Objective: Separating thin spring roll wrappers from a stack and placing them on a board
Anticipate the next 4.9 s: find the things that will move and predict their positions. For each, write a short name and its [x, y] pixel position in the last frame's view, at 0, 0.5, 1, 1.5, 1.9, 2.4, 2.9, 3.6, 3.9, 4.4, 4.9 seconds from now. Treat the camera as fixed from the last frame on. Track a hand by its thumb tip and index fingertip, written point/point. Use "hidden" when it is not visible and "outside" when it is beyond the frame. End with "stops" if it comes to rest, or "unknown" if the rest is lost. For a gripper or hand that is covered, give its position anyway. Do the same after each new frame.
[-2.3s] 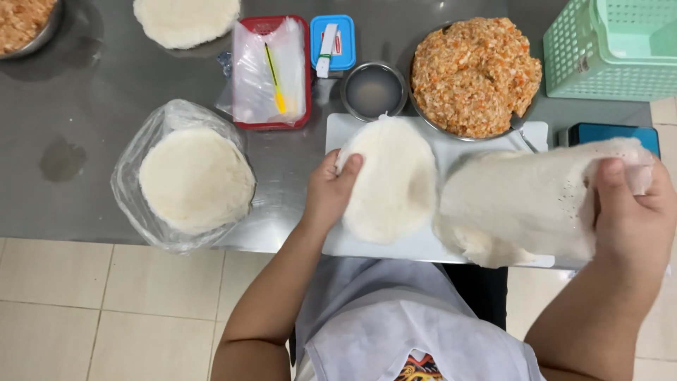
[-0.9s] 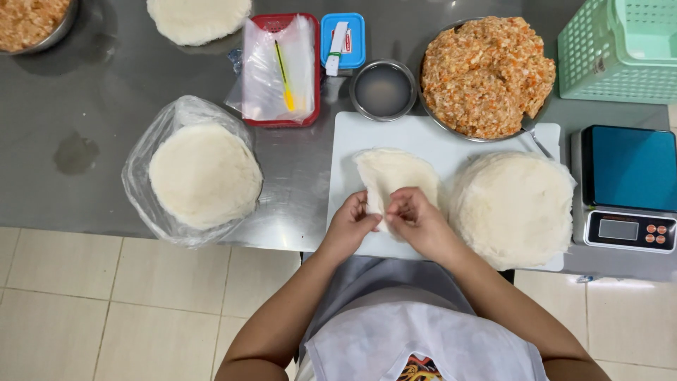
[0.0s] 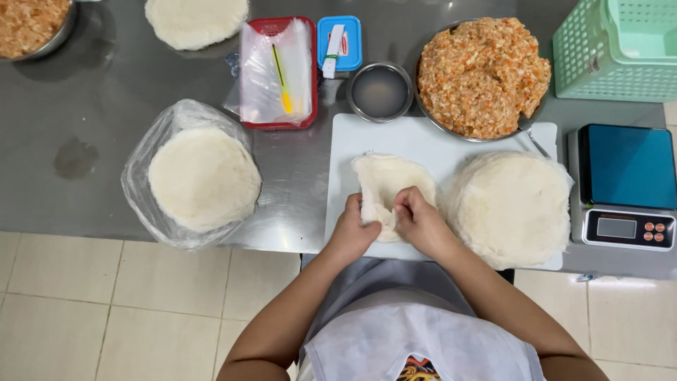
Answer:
thin stack of spring roll wrappers: [391, 188] [389, 189] [384, 224] [384, 220] [326, 187] [398, 190] [397, 186] [392, 195] [386, 206] [395, 202] [388, 218]
single spring roll wrapper: hidden hidden hidden [406, 205] [504, 163] [534, 204] [509, 219] stops
left hand: [378, 223]/[366, 200] [370, 217]/[356, 190] [360, 216]/[369, 188] [365, 191]/[371, 180] [268, 176]/[276, 175] [364, 169]/[361, 163] [380, 223]/[377, 202] [371, 223]/[374, 197] [362, 213]/[365, 187] [377, 203]/[374, 178] [381, 211]/[379, 191]
right hand: [398, 210]/[398, 204] [384, 216]/[386, 210] [401, 206]/[397, 191] [406, 181]/[405, 170] [542, 142]/[554, 138] [583, 161]/[575, 169] [381, 228]/[382, 209] [392, 200]/[391, 190] [400, 206]/[395, 196] [388, 206]/[382, 196] [387, 195]/[387, 194]

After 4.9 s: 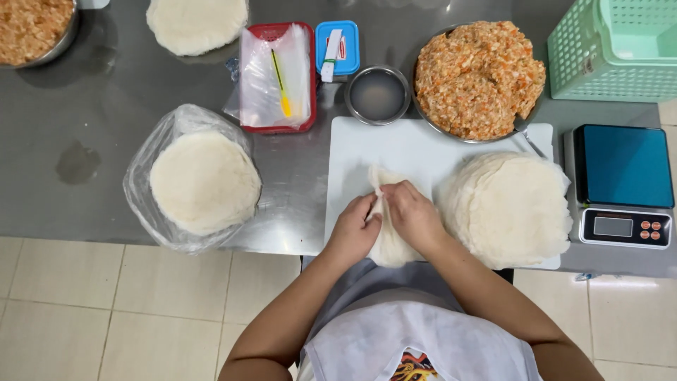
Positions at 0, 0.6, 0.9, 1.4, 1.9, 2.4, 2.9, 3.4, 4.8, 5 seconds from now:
thin stack of spring roll wrappers: [388, 220] [387, 225] [385, 205] [331, 189] [396, 192] [387, 194] [390, 187] stops
single spring roll wrapper: hidden hidden [399, 185] [536, 167] [537, 223] [510, 217] stops
left hand: [381, 213]/[378, 193] [381, 203]/[380, 188] [380, 192]/[373, 176] [276, 179]/[291, 174] [373, 164]/[372, 155] [350, 207]/[343, 203] [364, 221]/[360, 209] [363, 216]/[362, 204] [368, 213]/[358, 200] [360, 215]/[356, 198]
right hand: [387, 198]/[387, 197] [382, 200]/[390, 187] [397, 189]/[401, 187] [595, 135]/[610, 146] [622, 172]/[621, 184] [533, 39]/[557, 1] [372, 233]/[374, 221] [372, 219]/[372, 208] [375, 213]/[382, 199] [391, 201]/[390, 191]

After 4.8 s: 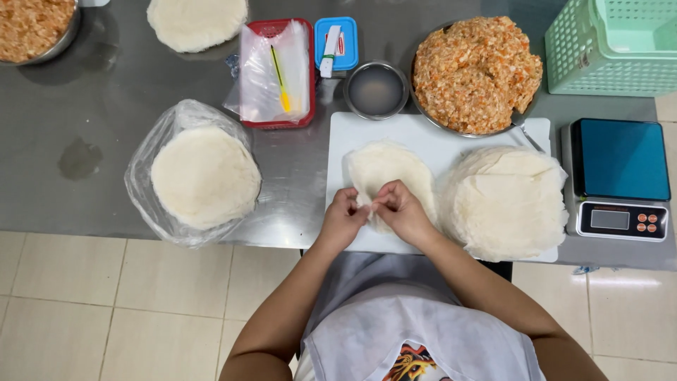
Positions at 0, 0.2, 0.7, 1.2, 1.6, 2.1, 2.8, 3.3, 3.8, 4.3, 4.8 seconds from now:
thin stack of spring roll wrappers: [389, 180] [388, 181] [378, 199] [381, 220] [381, 200] [346, 189] [334, 179] [334, 179] [341, 183] [370, 176] [380, 182]
single spring roll wrapper: hidden hidden hidden hidden [380, 183] [514, 154] [627, 225] [523, 190] [491, 198] stops
left hand: [366, 207]/[356, 195] [359, 209]/[355, 193] [345, 197]/[350, 177] [362, 197]/[365, 174] [364, 185]/[366, 178] [290, 165]/[295, 169] [474, 175]/[477, 179] [406, 194]/[407, 180] [367, 255]/[371, 255] [351, 233]/[358, 229] [356, 213]/[355, 195]
right hand: [374, 208]/[380, 194] [389, 196]/[389, 186] [404, 194]/[400, 187] [393, 197]/[382, 184] [394, 180]/[389, 166] [597, 120]/[605, 126] outside/[663, 190] [582, 153]/[584, 154] [361, 220]/[362, 210] [382, 218]/[384, 214] [371, 217]/[372, 204]

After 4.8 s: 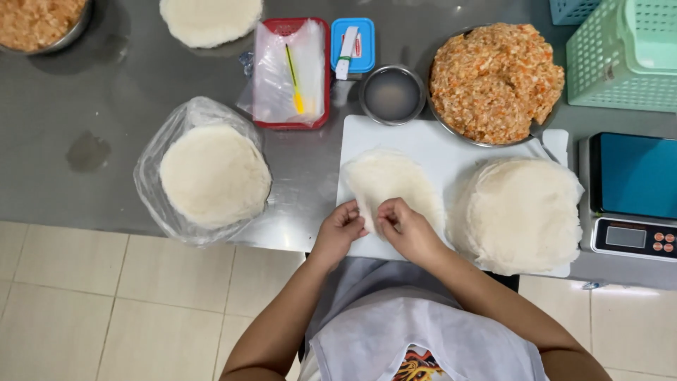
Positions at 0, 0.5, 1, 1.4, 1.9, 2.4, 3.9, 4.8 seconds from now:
thin stack of spring roll wrappers: [391, 188] [392, 188] [392, 195] [385, 208] [389, 220] [348, 189] [394, 203] [394, 203]
single spring roll wrapper: hidden hidden hidden hidden [395, 209] [471, 174] [501, 212] [507, 214]
left hand: [365, 219]/[364, 200] [376, 227]/[369, 205] [361, 229]/[361, 201] [360, 216]/[372, 195] [368, 193]/[372, 185] [304, 174]/[308, 175] [362, 223]/[359, 221] [365, 224]/[364, 218]
right hand: [381, 224]/[381, 210] [380, 228]/[385, 212] [408, 204]/[408, 197] [411, 209]/[405, 192] [413, 200]/[404, 182] [508, 153]/[514, 157] [494, 164]/[497, 162] [564, 187]/[541, 183]

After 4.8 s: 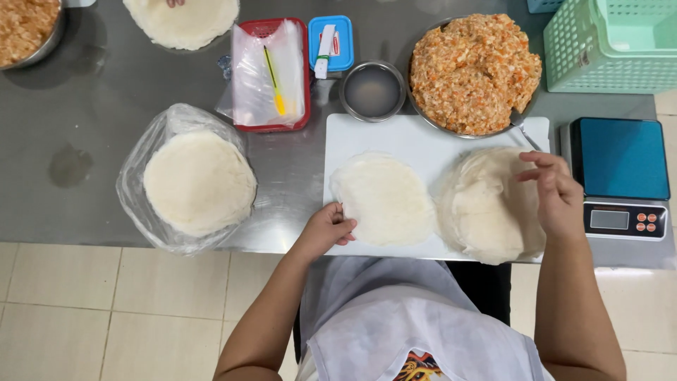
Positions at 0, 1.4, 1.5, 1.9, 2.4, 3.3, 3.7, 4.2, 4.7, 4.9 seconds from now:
thin stack of spring roll wrappers: [383, 199] [383, 199] [384, 198] [383, 192] [387, 182] [383, 182] [382, 185] [381, 197] [382, 209] [375, 214]
left hand: [355, 222]/[354, 216] [355, 218]/[354, 213] [355, 220]/[355, 213] [352, 207]/[346, 197] [362, 216]/[361, 202] [361, 215]/[355, 200] [361, 219]/[352, 201] [363, 222]/[353, 192] [359, 216]/[366, 186] [359, 209]/[362, 178]
right hand: [548, 174]/[526, 171] [478, 204]/[480, 182] [480, 209]/[478, 187] [442, 205]/[441, 196] [375, 213]/[370, 204] [373, 211]/[373, 199] [386, 200]/[383, 194] [385, 205]/[376, 196] [408, 192]/[400, 172] [388, 203]/[378, 184]

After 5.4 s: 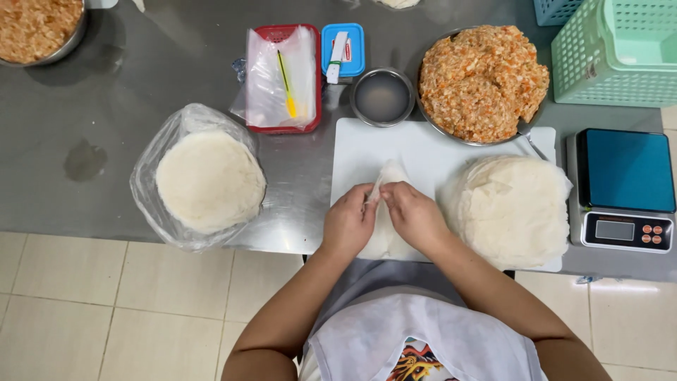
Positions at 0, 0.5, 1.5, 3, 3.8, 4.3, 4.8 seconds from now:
thin stack of spring roll wrappers: [384, 212] [379, 222] [383, 222] [306, 189] [402, 201] [400, 189] [390, 193]
single spring roll wrapper: hidden hidden [388, 211] [536, 183] [500, 210] [512, 211] [512, 211]
left hand: [374, 201]/[374, 186] [377, 204]/[372, 199] [374, 202]/[376, 198] [278, 170]/[264, 172] [370, 228]/[368, 214] [388, 226]/[375, 202] [374, 229]/[372, 206]
right hand: [382, 196]/[387, 196] [383, 200]/[373, 191] [390, 196]/[389, 192] [607, 146]/[605, 150] [523, 166]/[528, 157] [395, 218]/[395, 211] [402, 205]/[395, 191]

